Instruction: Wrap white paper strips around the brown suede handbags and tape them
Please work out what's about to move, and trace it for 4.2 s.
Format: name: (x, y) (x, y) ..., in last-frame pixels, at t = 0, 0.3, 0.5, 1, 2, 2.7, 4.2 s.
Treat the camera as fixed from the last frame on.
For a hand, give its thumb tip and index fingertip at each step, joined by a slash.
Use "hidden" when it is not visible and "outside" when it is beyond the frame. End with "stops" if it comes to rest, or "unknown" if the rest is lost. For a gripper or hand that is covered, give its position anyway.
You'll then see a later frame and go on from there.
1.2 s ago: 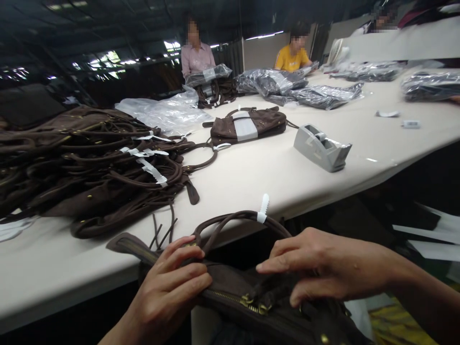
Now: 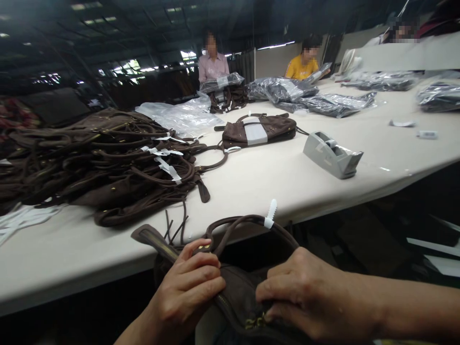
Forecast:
brown suede handbag: (252, 309) (251, 308) (248, 315) (252, 324) (219, 321) (223, 309) (233, 187)
left hand: (217, 284)/(226, 289) (217, 308)/(223, 299) (223, 302)/(241, 299) (239, 300)/(240, 313) (210, 297)/(215, 305) (192, 295)/(203, 300) (219, 103)/(211, 112)
right hand: (270, 311)/(263, 314) (274, 305)/(264, 303) (277, 311)/(263, 307) (275, 305)/(270, 302) (225, 313)/(226, 301) (235, 300)/(234, 290) (313, 163)/(303, 158)

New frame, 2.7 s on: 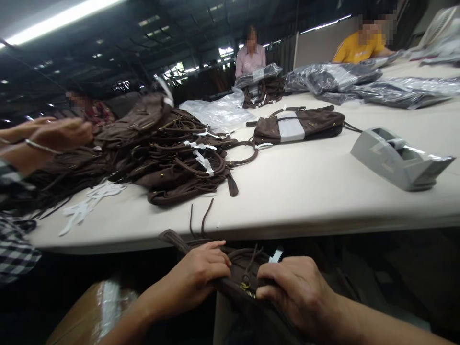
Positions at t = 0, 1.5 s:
brown suede handbag: (248, 302) (266, 185)
left hand: (220, 280)/(229, 287) (261, 96)/(250, 106)
right hand: (262, 299)/(261, 288) (372, 168)/(356, 160)

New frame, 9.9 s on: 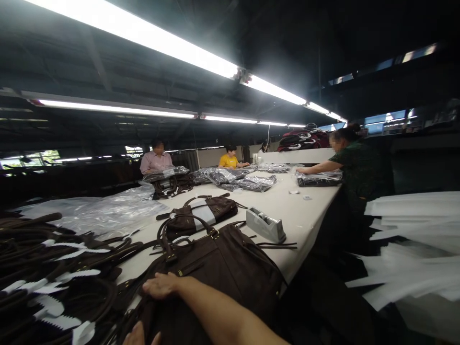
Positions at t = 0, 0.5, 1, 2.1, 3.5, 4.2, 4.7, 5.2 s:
brown suede handbag: (212, 283) (203, 274) (211, 266) (205, 275) (210, 270) (209, 261) (207, 295) (210, 312)
right hand: (145, 290)/(142, 289) (238, 253)/(243, 246) (243, 238)/(242, 244) (244, 241)/(246, 244) (273, 247)/(265, 259) (259, 259)/(267, 270) (272, 269)/(266, 259) (268, 266)/(258, 259)

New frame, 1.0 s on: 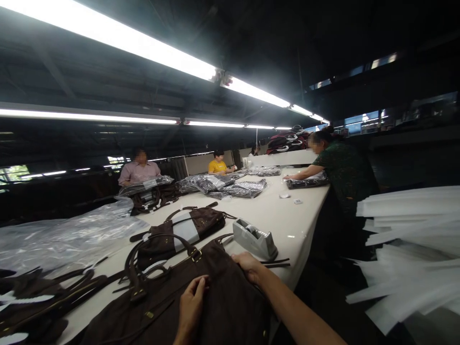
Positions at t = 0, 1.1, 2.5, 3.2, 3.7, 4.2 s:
brown suede handbag: (187, 305) (180, 316) (185, 311) (185, 296) outside outside
left hand: (207, 274)/(210, 277) (218, 269)/(212, 263) (227, 253)/(222, 252) (227, 257)/(228, 252) (232, 256)/(229, 256) (138, 341)/(142, 315)
right hand: (228, 261)/(225, 269) (230, 262)/(233, 265) (262, 272)/(254, 286) (245, 288)/(257, 301) (262, 300)/(254, 287) (256, 300)/(244, 289)

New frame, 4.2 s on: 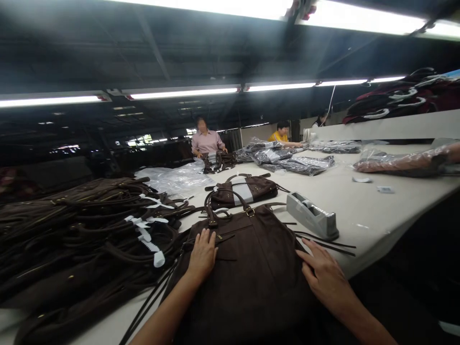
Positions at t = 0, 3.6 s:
brown suede handbag: (241, 278) (243, 251)
right hand: (307, 261)/(294, 249) (343, 250)/(332, 250)

